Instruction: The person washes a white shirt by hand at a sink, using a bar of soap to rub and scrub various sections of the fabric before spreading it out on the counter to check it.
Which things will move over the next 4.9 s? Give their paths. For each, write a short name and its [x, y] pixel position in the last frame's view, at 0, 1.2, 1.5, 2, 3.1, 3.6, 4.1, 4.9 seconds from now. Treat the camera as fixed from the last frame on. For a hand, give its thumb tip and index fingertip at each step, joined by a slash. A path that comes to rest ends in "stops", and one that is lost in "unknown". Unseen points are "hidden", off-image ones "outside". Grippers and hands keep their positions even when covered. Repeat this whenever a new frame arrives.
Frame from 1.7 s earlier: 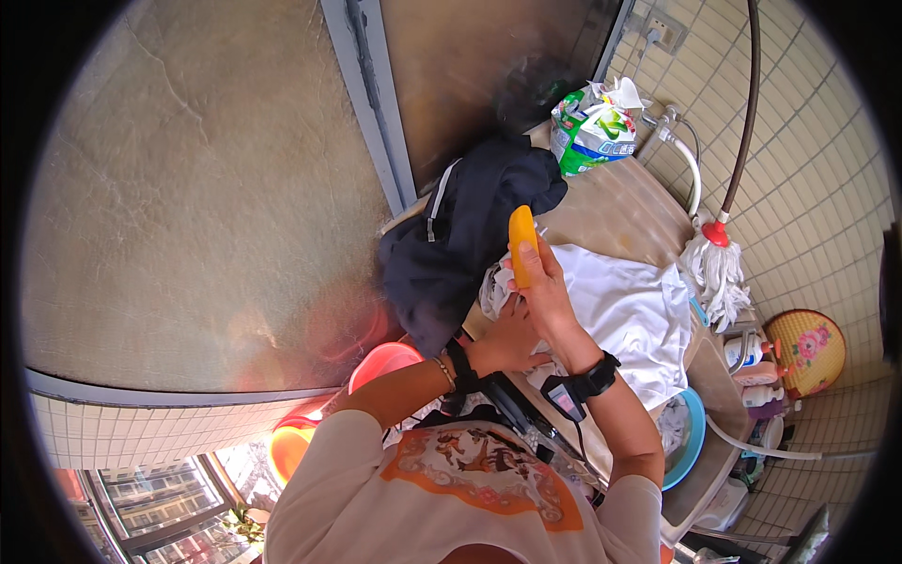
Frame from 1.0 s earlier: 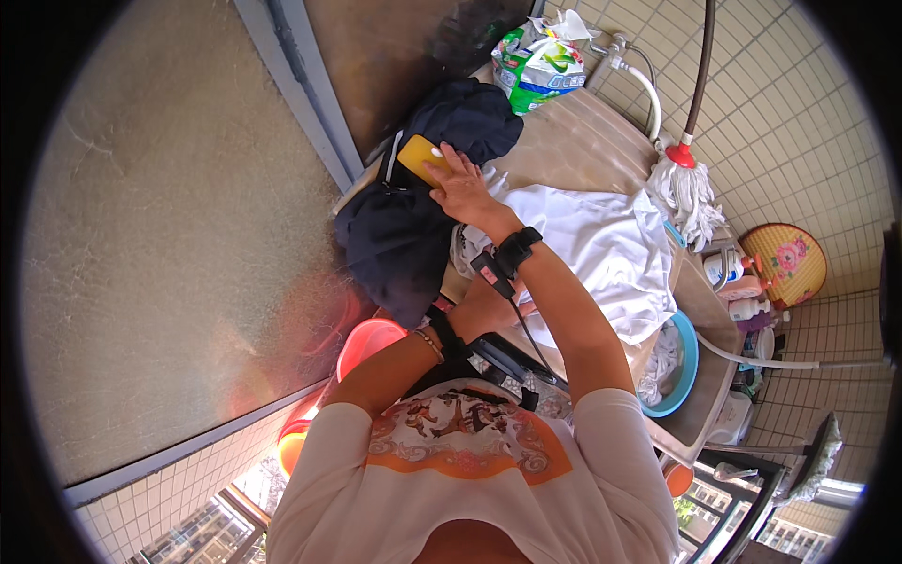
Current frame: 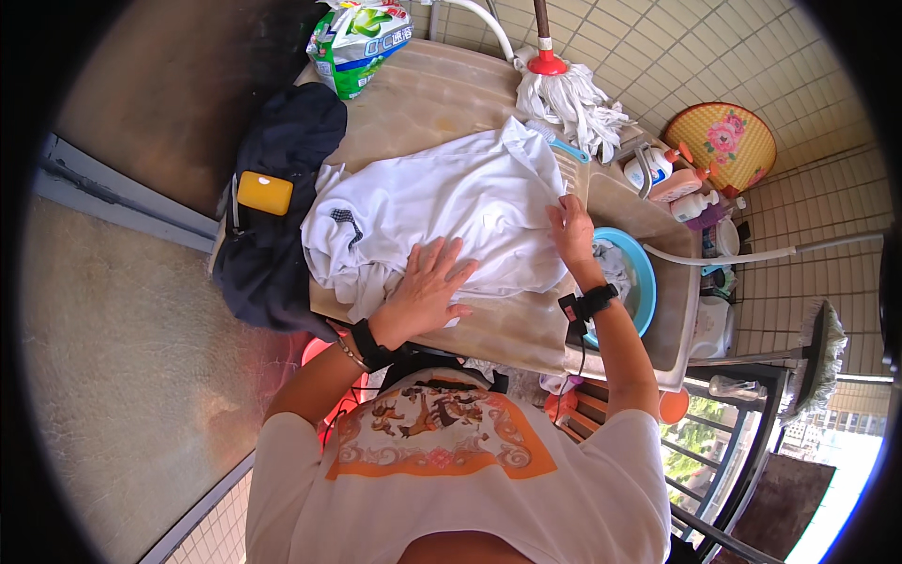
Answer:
white shirt: [444, 219] [440, 217] [438, 213] [444, 222] [408, 234] [424, 227] stops
left hand: [465, 315]/[475, 266] [474, 334]/[481, 269] [458, 320]/[446, 252] [458, 323]/[443, 254] unknown
right hand: [553, 211]/[563, 207] [515, 223]/[519, 219] [457, 239]/[461, 235] [535, 225]/[539, 220] [524, 236]/[513, 219] [506, 238]/[509, 223] [476, 243]/[486, 244] [459, 246]/[469, 248]

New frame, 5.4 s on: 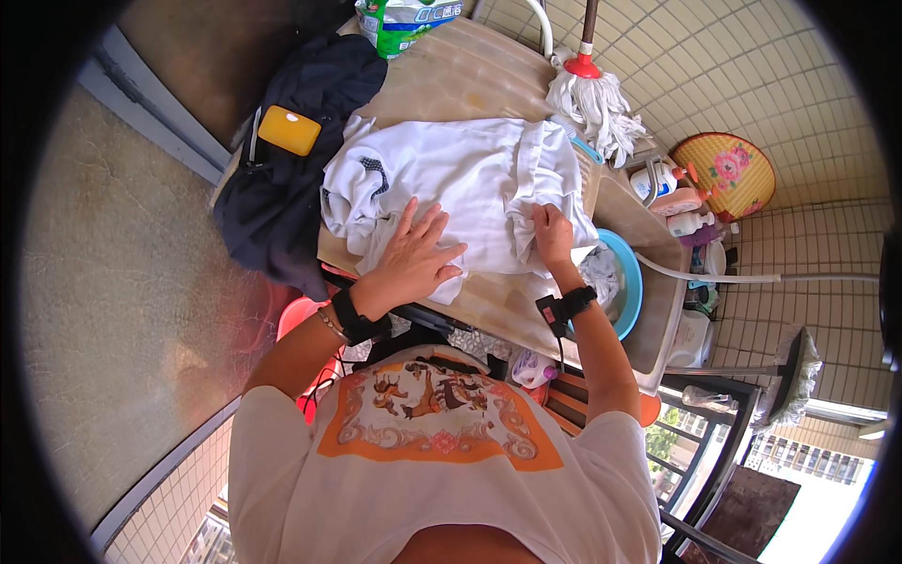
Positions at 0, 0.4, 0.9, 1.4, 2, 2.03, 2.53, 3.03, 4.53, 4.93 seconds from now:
white shirt: [458, 193] [443, 192] [441, 189] [442, 191] [444, 191] [444, 191] [442, 188] [441, 188] [441, 185] [450, 191]
left hand: [448, 275]/[463, 242] [430, 266]/[434, 218] [426, 262]/[430, 214] stops
right hand: [526, 209]/[533, 210] [507, 163]/[496, 161] [471, 223]/[466, 204] [485, 252]/[478, 221] [447, 260]/[431, 239] [450, 263]/[433, 240] [475, 258]/[467, 221] [473, 247]/[465, 212] [485, 172]/[487, 164] [561, 247]/[561, 238]

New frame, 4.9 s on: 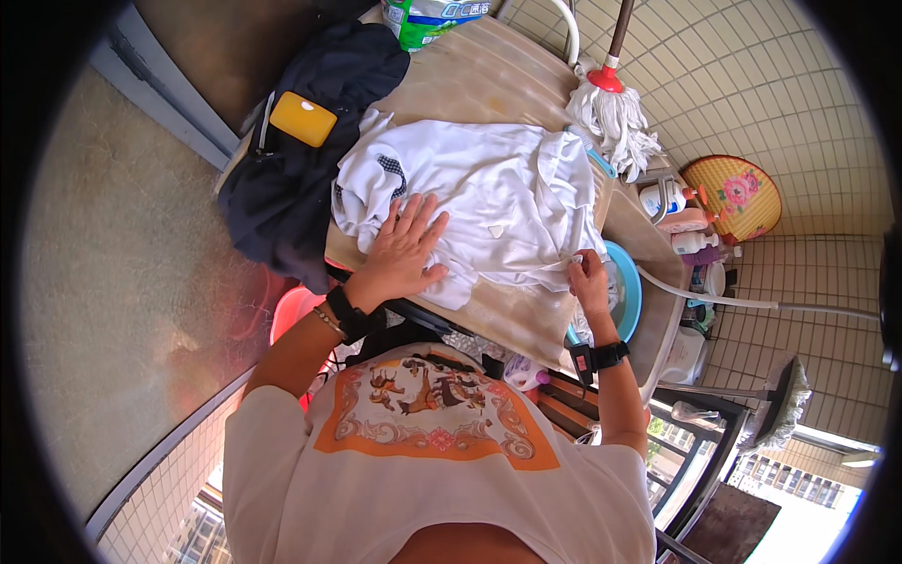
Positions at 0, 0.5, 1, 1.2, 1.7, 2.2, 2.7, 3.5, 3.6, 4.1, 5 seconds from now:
white shirt: [468, 197] [467, 197] [458, 198] [458, 198] [465, 199] [462, 200] [454, 200] [455, 200] [455, 200] [451, 199] [433, 207]
right hand: [574, 265]/[575, 256] [492, 242]/[489, 231] [494, 208]/[485, 190] [466, 223]/[463, 195] [546, 241]/[554, 224] [457, 206]/[460, 195] [483, 207]/[488, 196] [480, 210]/[461, 186] [459, 221]/[443, 196] [484, 175]/[481, 158] [463, 182]/[463, 172]

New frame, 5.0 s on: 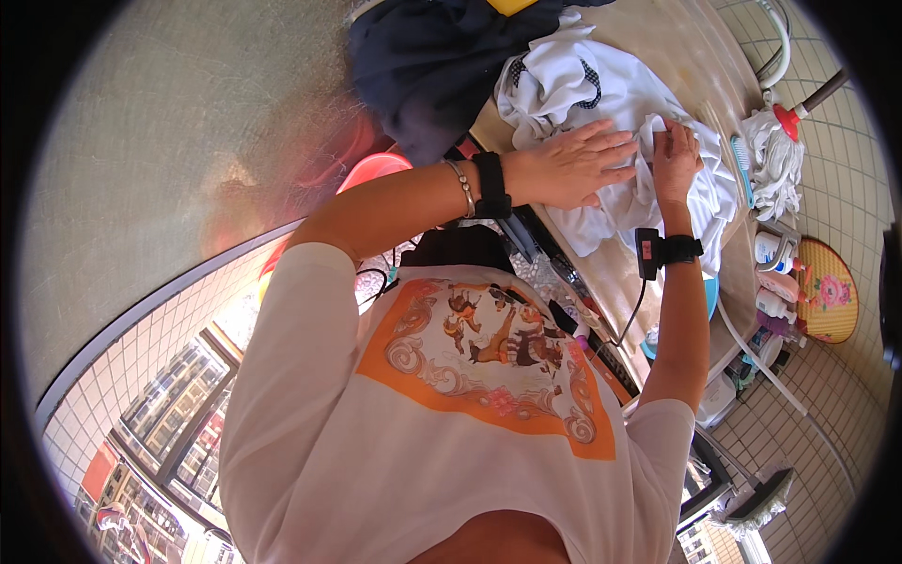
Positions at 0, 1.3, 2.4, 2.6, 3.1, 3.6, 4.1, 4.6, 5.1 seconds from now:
white shirt: [620, 141] [651, 156] [644, 153] [646, 155] [645, 157] [639, 157] [640, 160] [645, 158] [638, 150]
left hand: [597, 206]/[629, 175] [604, 209]/[634, 149] [649, 233]/[688, 196] [658, 233]/[698, 195] [614, 234]/[654, 183] [611, 237]/[650, 188] [609, 239]/[650, 196] [613, 244]/[659, 200] [650, 271]/[692, 217]
right hand: [654, 134]/[658, 124] [675, 235]/[673, 204] [724, 174]/[729, 173] [748, 170]/[751, 169] [673, 176]/[679, 181] [676, 144]/[682, 151] [685, 158]/[686, 160] [712, 203]/[737, 190] [732, 193]/[733, 215]

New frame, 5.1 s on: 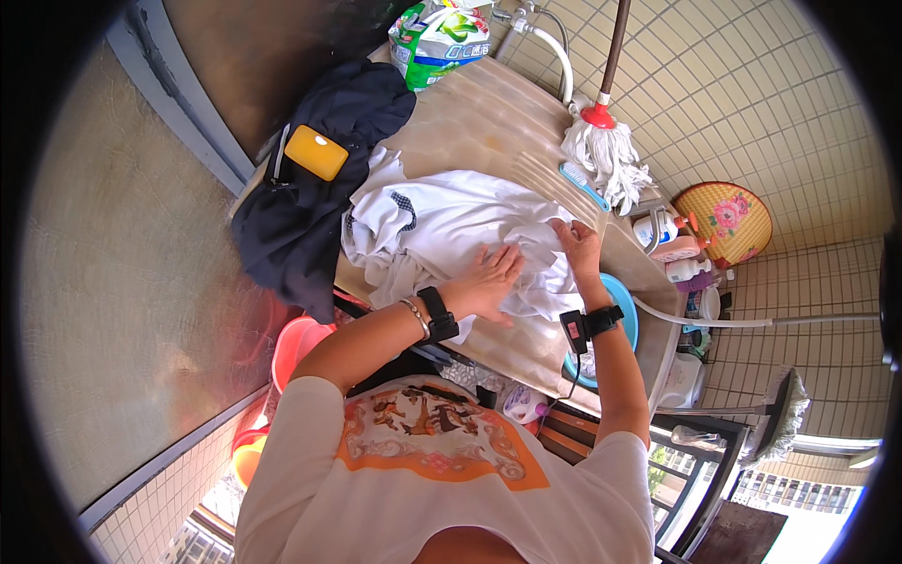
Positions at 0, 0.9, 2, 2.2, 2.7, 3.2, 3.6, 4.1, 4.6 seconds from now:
white shirt: [458, 240] [454, 241] [461, 234] [453, 230] [459, 233] [476, 249] [474, 257] [473, 254] [469, 251]
left hand: [509, 325]/[523, 264] [463, 337]/[474, 272] [464, 336]/[477, 273] [463, 337]/[474, 274] [465, 335]/[476, 278] [431, 200]/[435, 199] [425, 223]/[432, 221] [422, 188]/[420, 184] [435, 212]/[433, 202]
right hand: [550, 223]/[562, 238] [476, 238]/[475, 209] [504, 207]/[509, 185] [496, 218]/[496, 204] [497, 214]/[495, 194] [578, 207]/[566, 218] [575, 222]/[569, 222] [517, 250]/[511, 243] [491, 240]/[493, 231]

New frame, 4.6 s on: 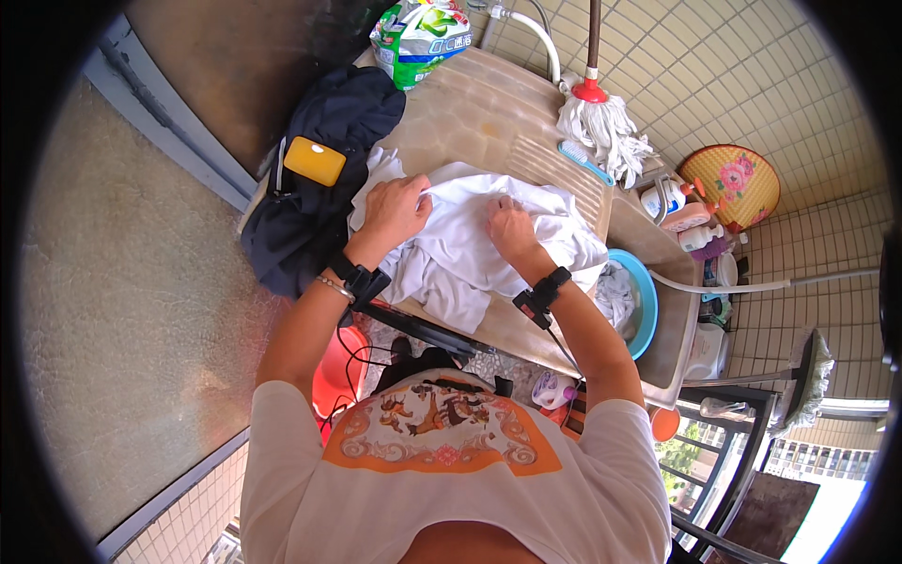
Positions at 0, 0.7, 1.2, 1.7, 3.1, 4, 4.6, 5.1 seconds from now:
left hand: [429, 203]/[426, 193] [426, 218]/[434, 214] [428, 275]/[438, 272] [440, 286]/[450, 273] [456, 297]/[469, 268] [470, 311]/[479, 277] stops
right hand: [492, 224]/[492, 215] [561, 228]/[561, 243] [584, 258]/[591, 263] [535, 231]/[525, 227] [566, 242]/[587, 222] [495, 258]/[500, 252] [475, 264]/[474, 252] [540, 244]/[544, 234]

